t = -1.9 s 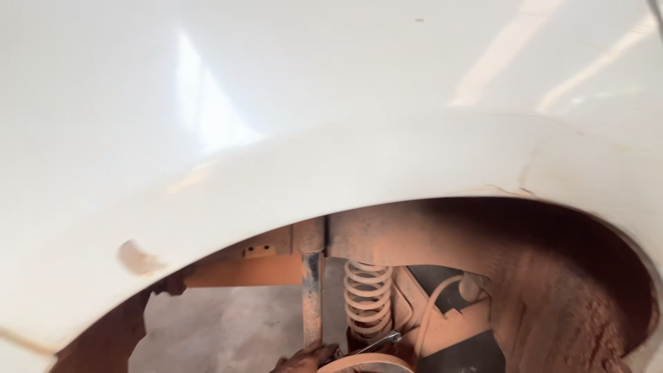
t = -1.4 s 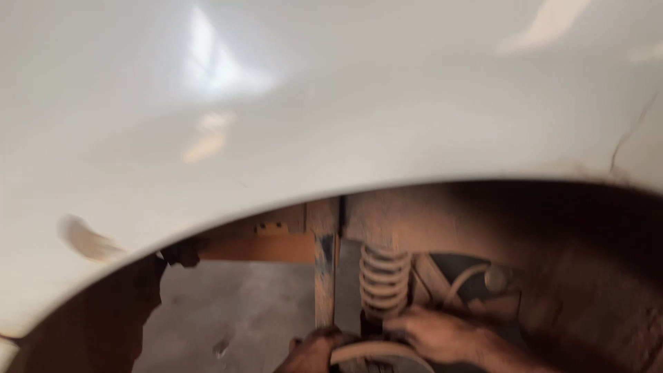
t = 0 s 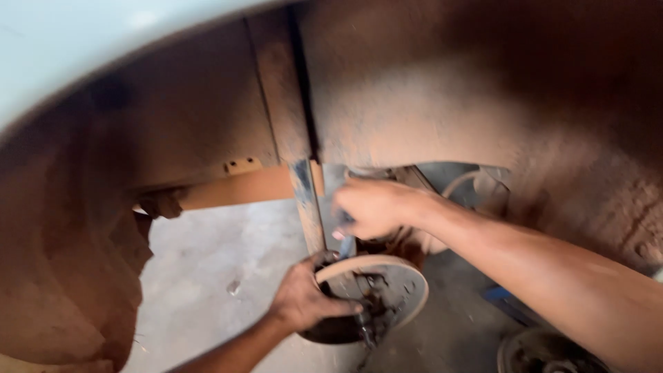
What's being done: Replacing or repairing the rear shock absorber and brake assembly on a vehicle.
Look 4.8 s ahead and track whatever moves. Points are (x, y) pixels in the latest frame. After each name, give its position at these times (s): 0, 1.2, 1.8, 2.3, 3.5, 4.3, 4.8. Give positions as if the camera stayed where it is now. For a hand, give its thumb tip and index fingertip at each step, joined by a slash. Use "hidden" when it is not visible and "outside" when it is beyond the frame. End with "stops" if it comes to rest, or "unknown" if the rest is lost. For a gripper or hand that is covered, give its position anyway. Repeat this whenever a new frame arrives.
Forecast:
steel combination wrench: (346, 238) (361, 248) (357, 240) (351, 246) (354, 246) (358, 242) (364, 239)
left hand: (356, 311)/(343, 261) (353, 306)/(337, 245) (354, 305)/(341, 258) (353, 304)/(338, 250) (356, 306)/(341, 256) stops
right hand: (342, 238)/(341, 219) (364, 248)/(364, 238) (367, 248)/(368, 241) (357, 244)/(361, 236) (358, 246)/(364, 231) (363, 247)/(363, 232) (372, 253)/(364, 245)

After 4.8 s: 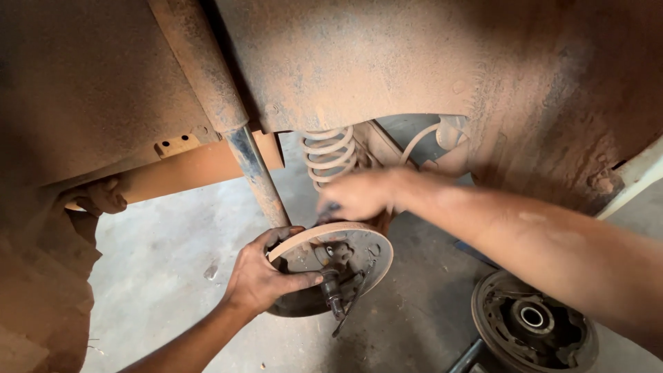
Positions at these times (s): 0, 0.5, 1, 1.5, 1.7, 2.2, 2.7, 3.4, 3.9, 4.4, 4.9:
steel combination wrench: (325, 214) (295, 221) (334, 218) (320, 211) (305, 225) (306, 220) (320, 223) (336, 228) (336, 222) (302, 215) (332, 219)
right hand: (333, 228)/(326, 221) (291, 231)/(290, 211) (348, 222)/(342, 225) (324, 217)/(327, 210) (309, 228)/(310, 207) (310, 226)/(306, 214) (321, 225)/(324, 214) (353, 238)/(349, 234) (353, 222)/(339, 221) (302, 218)/(298, 209) (335, 220)/(331, 220)

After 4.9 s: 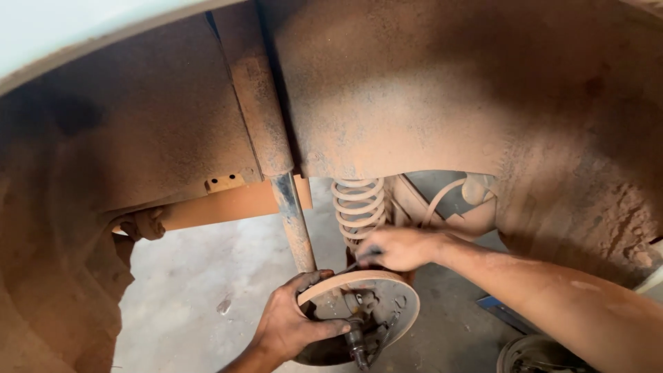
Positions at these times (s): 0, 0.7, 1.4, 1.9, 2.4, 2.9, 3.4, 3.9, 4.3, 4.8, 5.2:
steel combination wrench: (358, 263) (328, 259) (339, 246) (361, 255) (351, 248) (319, 246) (368, 250) (363, 244) (332, 241) (334, 233) (328, 245)
right hand: (362, 265)/(357, 263) (330, 260)/(327, 245) (342, 252)/(341, 242) (374, 255)/(369, 251) (368, 246)/(362, 241) (309, 238)/(308, 226) (374, 253)/(369, 245) (369, 244)/(364, 240) (318, 229)/(314, 212) (331, 218)/(329, 210) (321, 236)/(322, 232)

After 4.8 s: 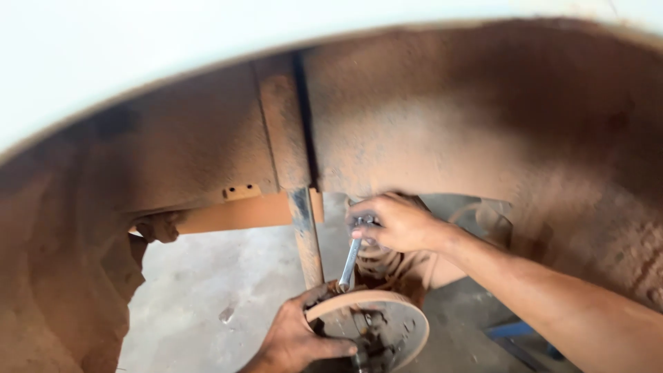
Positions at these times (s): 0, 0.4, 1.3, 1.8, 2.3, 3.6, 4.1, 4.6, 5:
steel combination wrench: (352, 255) (345, 267) (380, 278) (375, 279) (329, 276) (336, 268) (378, 274) (374, 278) (339, 267)
left hand: (348, 350)/(346, 290) (350, 356)/(348, 306) (353, 354)/(348, 304) (356, 355)/(341, 292) (355, 355)/(343, 298) (354, 353)/(342, 301) (354, 348)/(344, 297) stops
right hand: (350, 239)/(348, 230) (340, 257)/(340, 253) (392, 279)/(385, 267) (391, 280)/(386, 275) (327, 271)/(317, 264) (321, 257)/(315, 240) (393, 275)/(385, 271) (392, 274)/(385, 270) (329, 260)/(324, 250)

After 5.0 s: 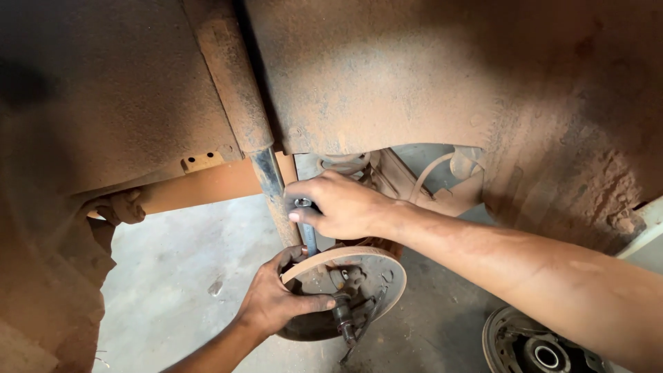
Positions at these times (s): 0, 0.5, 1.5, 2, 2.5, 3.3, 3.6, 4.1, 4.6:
steel combination wrench: (308, 228) (339, 232) (345, 235) (394, 227) hidden hidden hidden hidden hidden
thin bent metal brake line: hidden hidden hidden (351, 230) (351, 230) hidden hidden hidden (343, 249)
left hand: (329, 307)/(314, 256) (330, 306)/(314, 251) (331, 306)/(314, 245) (322, 298)/(315, 259) (320, 297)/(310, 274) (322, 308)/(321, 277) (310, 288)/(311, 272) (300, 260)/(305, 272) (287, 266)/(297, 277)
right hand: (295, 222)/(291, 213) (365, 230)/(357, 228) (371, 226)/(357, 218) (411, 230)/(416, 242) unknown

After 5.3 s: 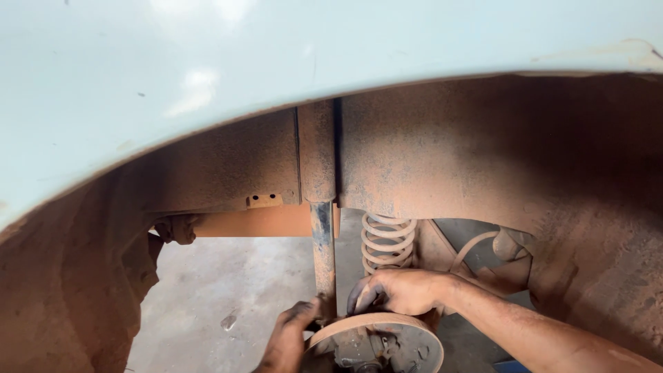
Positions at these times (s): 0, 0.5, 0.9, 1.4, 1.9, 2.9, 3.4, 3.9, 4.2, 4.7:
steel combination wrench: hidden hidden hidden hidden hidden outside outside outside (402, 288) (349, 318)
thin bent metal brake line: (365, 302) (354, 299) (373, 278) (384, 299) hidden hidden (392, 291) (392, 291) (392, 291) hidden
left hand: (316, 302)/(326, 315) (325, 259)/(333, 280) (320, 254)/(330, 275) (321, 306)/(316, 314) (311, 312)/(310, 315) (362, 297)/(370, 296) (374, 341)/(357, 297) (358, 311)/(355, 297) (344, 287)/(351, 293) (337, 288)/(348, 289)
right hand: (372, 325)/(356, 322) (398, 318)/(374, 312) (423, 314)/(408, 308) (424, 325)/(412, 312) (369, 310)/(365, 305) (408, 304)/(398, 295) outside unknown

